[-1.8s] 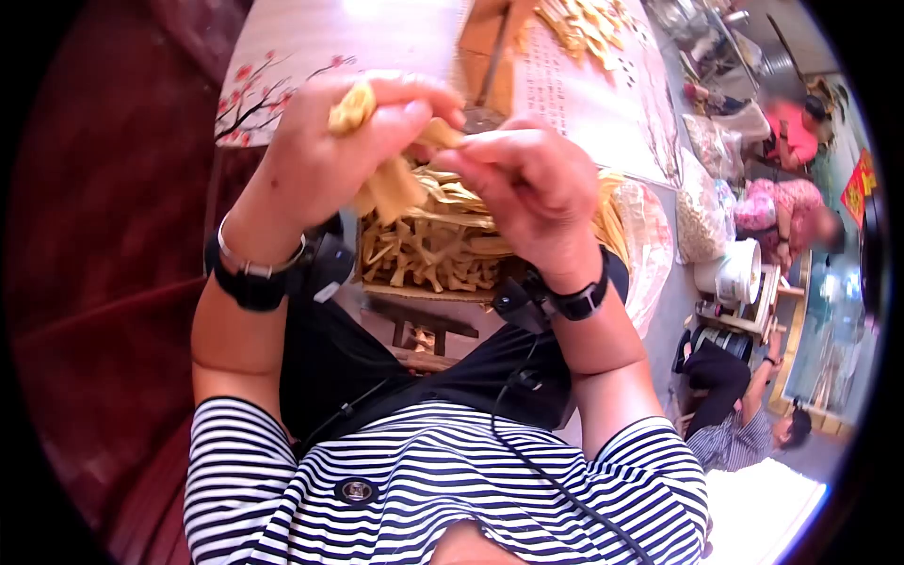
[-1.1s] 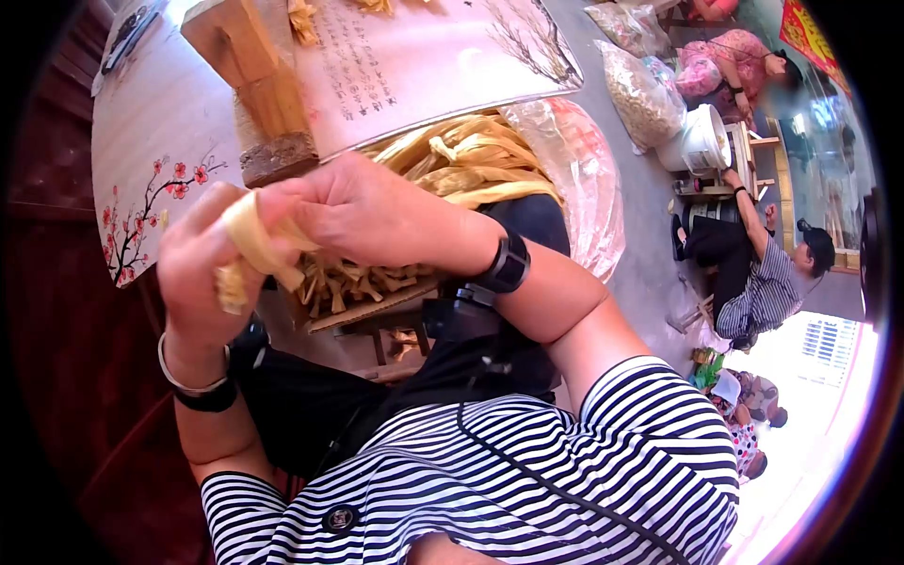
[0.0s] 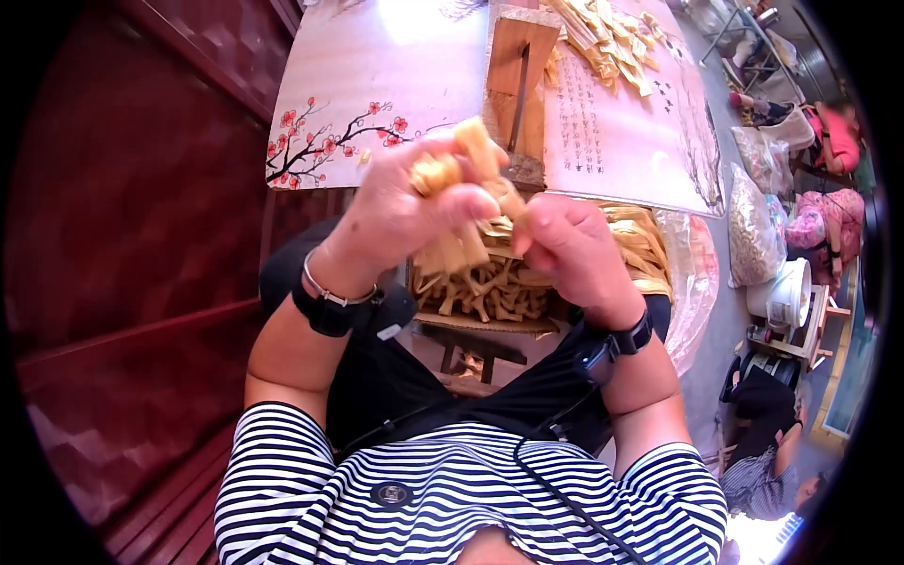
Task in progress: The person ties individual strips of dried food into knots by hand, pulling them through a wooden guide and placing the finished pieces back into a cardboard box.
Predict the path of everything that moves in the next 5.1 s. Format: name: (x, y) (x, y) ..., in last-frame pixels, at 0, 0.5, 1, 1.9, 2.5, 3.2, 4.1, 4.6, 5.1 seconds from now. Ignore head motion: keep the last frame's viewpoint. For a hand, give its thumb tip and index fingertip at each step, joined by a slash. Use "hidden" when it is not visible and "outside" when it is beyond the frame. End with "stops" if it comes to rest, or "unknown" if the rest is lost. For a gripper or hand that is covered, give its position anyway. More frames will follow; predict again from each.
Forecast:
long yellow dried tofu strip: (497, 186) (519, 142) (558, 111) (544, 313) (501, 223) (514, 250) (514, 136) (520, 155) (484, 158)
bunch of yellow tofu knots: (441, 205) (445, 151) (407, 137) (503, 315) (480, 273) (431, 249) (458, 136) hidden hidden
left hand: (489, 194)/(492, 168) (478, 136)/(480, 123) (449, 105)/(460, 108) (539, 314)/(517, 317) (515, 238)/(518, 199) (472, 211)/(471, 225) (476, 130)/(475, 122) (490, 170)/(504, 125) (431, 121)/(454, 109)
right hand: (534, 206)/(517, 252) (566, 151)/(574, 158) (578, 133)/(603, 143) (531, 248)/(541, 241) (533, 203)/(522, 209) (530, 223)/(516, 274) (549, 129)/(563, 131) (533, 180)/(554, 178) (500, 157)/(503, 159)

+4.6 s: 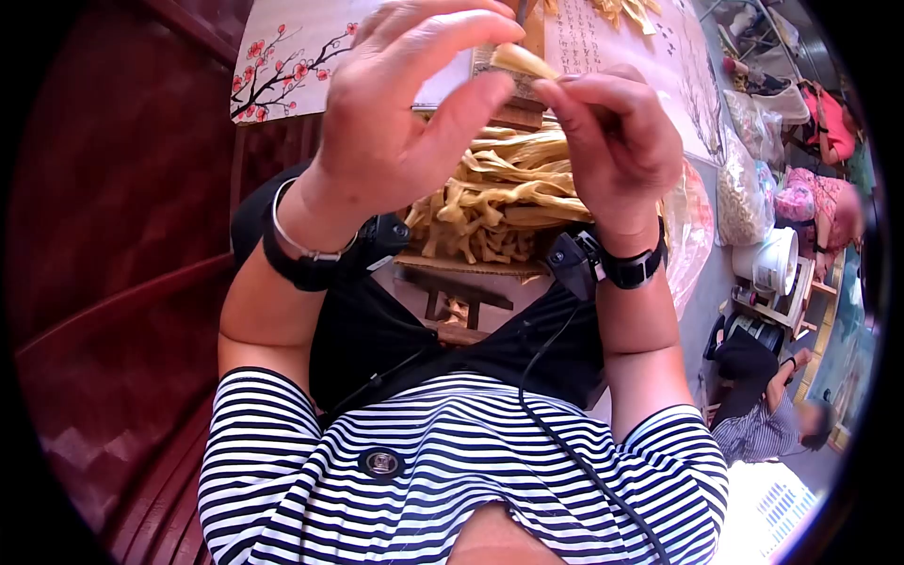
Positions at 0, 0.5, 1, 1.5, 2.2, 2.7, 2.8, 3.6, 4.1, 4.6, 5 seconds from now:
long yellow dried tofu strip: (525, 62) (482, 66) (455, 114) (523, 171) (507, 131) (495, 114) (461, 99) (522, 92) (589, 201) (501, 120) (517, 123)
left hand: (494, 71)/(512, 22) (421, 22)/(447, 12) (451, 77)/(489, 94) (539, 192)/(568, 151) (501, 136)/(508, 126) (483, 99)/(490, 80) (498, 143)/(504, 123) (491, 67)/(522, 54) (540, 351)/(570, 319) (544, 122)/(534, 92) (529, 142)/(532, 130)
right hand: (540, 92)/(567, 89) (501, 66)/(503, 70) (508, 118)/(520, 107) (513, 138)/(499, 167) (505, 158)/(521, 148) (537, 114)/(521, 178) (524, 121)/(515, 169) (544, 121)/(555, 119) (598, 146)/(608, 127) (546, 105)/(530, 122) (521, 134)/(528, 134)

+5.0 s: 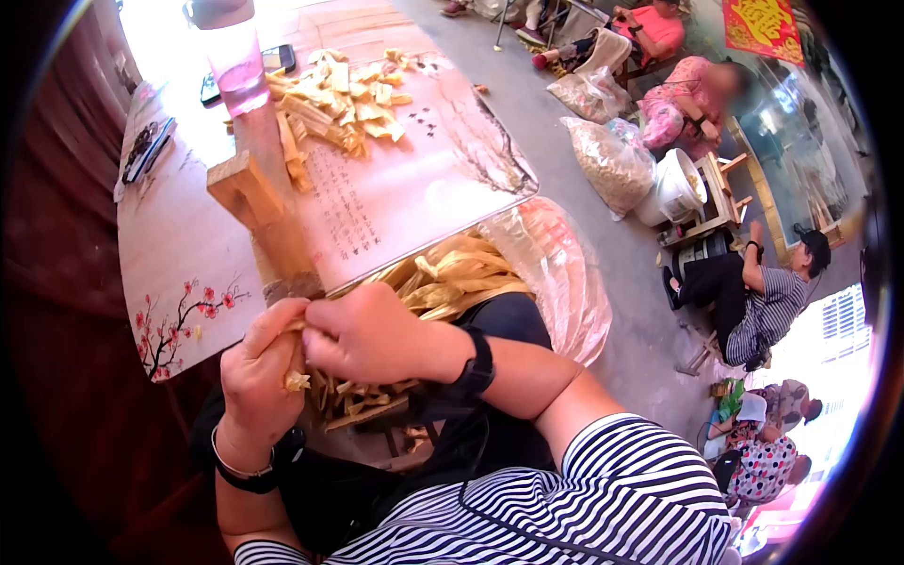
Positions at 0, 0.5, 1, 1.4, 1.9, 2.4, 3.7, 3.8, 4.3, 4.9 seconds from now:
long yellow dried tofu strip: (298, 328) (339, 410) (288, 253) (299, 362) (315, 344) (291, 339) (272, 304) (274, 273) (290, 279) (311, 358)
left hand: (309, 339)/(305, 331) (287, 353)/(278, 341) (250, 263)/(245, 260) (277, 321)/(284, 313) (318, 355)/(310, 327) (293, 348)/(289, 328) (234, 309)/(233, 304) (242, 280)/(243, 274) (241, 293)/(243, 297) (329, 373)/(326, 334)
right hand: (304, 334)/(318, 321) (291, 334)/(307, 365) (305, 233)/(323, 230) (294, 349)/(297, 338) (302, 341)/(304, 359) (296, 342)/(298, 337) (301, 288)/(307, 287) (301, 257)/(311, 253) (309, 282)/(322, 271) (302, 333)/(313, 338)

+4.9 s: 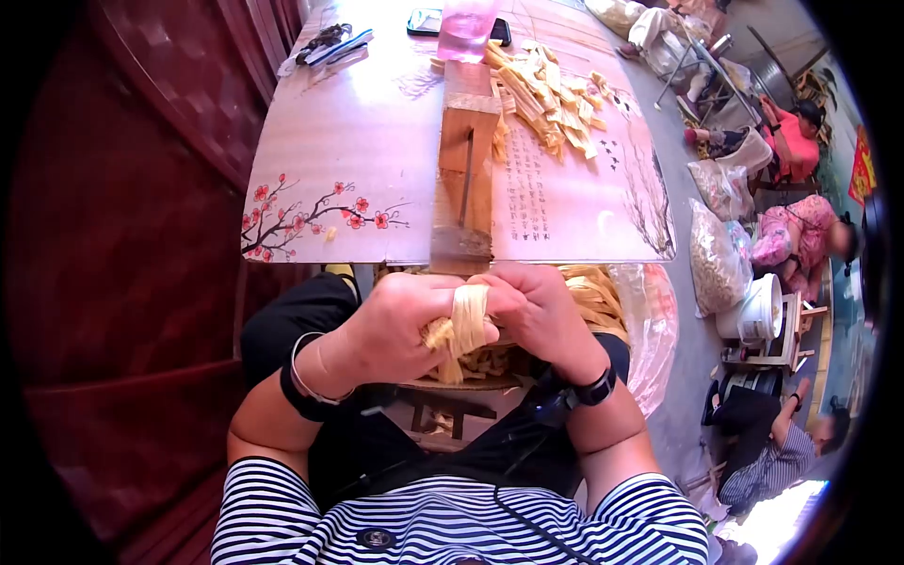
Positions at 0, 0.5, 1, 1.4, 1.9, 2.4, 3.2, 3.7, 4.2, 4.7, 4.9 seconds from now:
long yellow dried tofu strip: (470, 314) (450, 276) (464, 298) (433, 281) (458, 278) (459, 211) hidden hidden hidden hidden hidden
long yellow dried tofu strip: hidden hidden hidden hidden hidden hidden (472, 295) (498, 333) (558, 339) (520, 294) (582, 381)
left hand: (488, 335)/(510, 299) (455, 278)/(461, 253) (448, 294)/(452, 286) (394, 249)/(417, 268) (429, 266)/(429, 260) (439, 205)/(435, 199) (438, 308)/(445, 295) (470, 342)/(464, 322) (465, 315)/(470, 307) (409, 267)/(422, 252) (466, 309)/(478, 304)
right hand: (473, 287)/(470, 296) (484, 269)/(474, 272) (471, 274)/(461, 297) (489, 295)/(483, 335) (483, 274)/(481, 313) (482, 209)/(486, 207) (505, 328)/(497, 320) (529, 336)/(530, 330) unknown

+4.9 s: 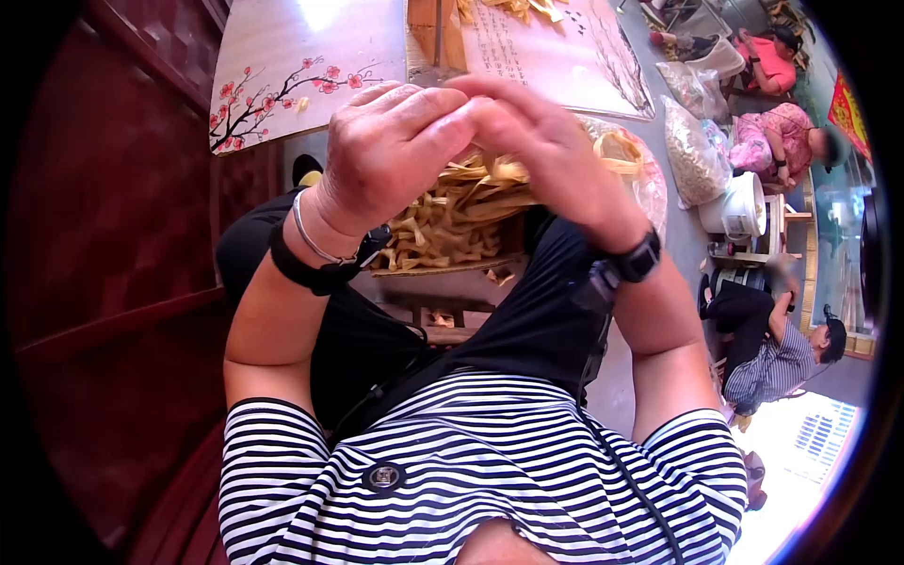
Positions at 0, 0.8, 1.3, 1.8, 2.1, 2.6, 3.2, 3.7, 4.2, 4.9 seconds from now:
long yellow dried tofu strip: (600, 153) (434, 112) (477, 115) (450, 90) (455, 102) (426, 89) (475, 38) (491, 94) (443, 87) (441, 97)
left hand: (459, 112)/(471, 100) (419, 80)/(440, 76) (474, 151)/(481, 114) (445, 111)/(451, 85) (433, 105)/(440, 98) (437, 114)/(434, 95) (393, 39)/(381, 43) (504, 209)/(517, 183) (437, 107)/(443, 95) (437, 105)/(432, 95)
right hand: (482, 109)/(452, 95) (431, 123)/(446, 101) (462, 102)/(458, 127) (470, 89)/(464, 93) (453, 106)/(457, 137) (455, 102)/(459, 132) (484, 52)/(502, 57) (504, 72)/(500, 82) (458, 96)/(455, 102) (449, 105)/(450, 140)

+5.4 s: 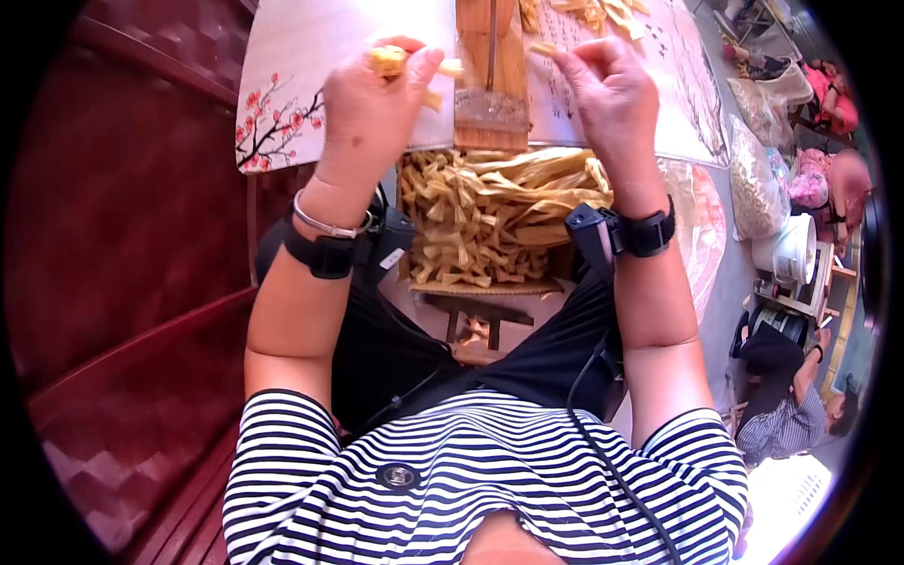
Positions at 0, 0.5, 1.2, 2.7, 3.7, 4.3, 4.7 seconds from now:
long yellow dried tofu strip: (544, 49) (524, 272) (481, 159) (495, 150) (497, 160) (468, 174) (484, 157)
left hand: (438, 54)/(424, 57) (523, 313)/(523, 304) (476, 181)/(483, 159) (485, 121)/(499, 126) (499, 170)/(506, 134) (382, 118)/(416, 122) (452, 141)/(458, 126)
right hand: (554, 56)/(569, 60) (542, 142)/(543, 143) (482, 180)/(490, 173) (500, 161)/(521, 161) (535, 148)/(522, 149) (535, 174)/(532, 239) (511, 149)/(514, 167)

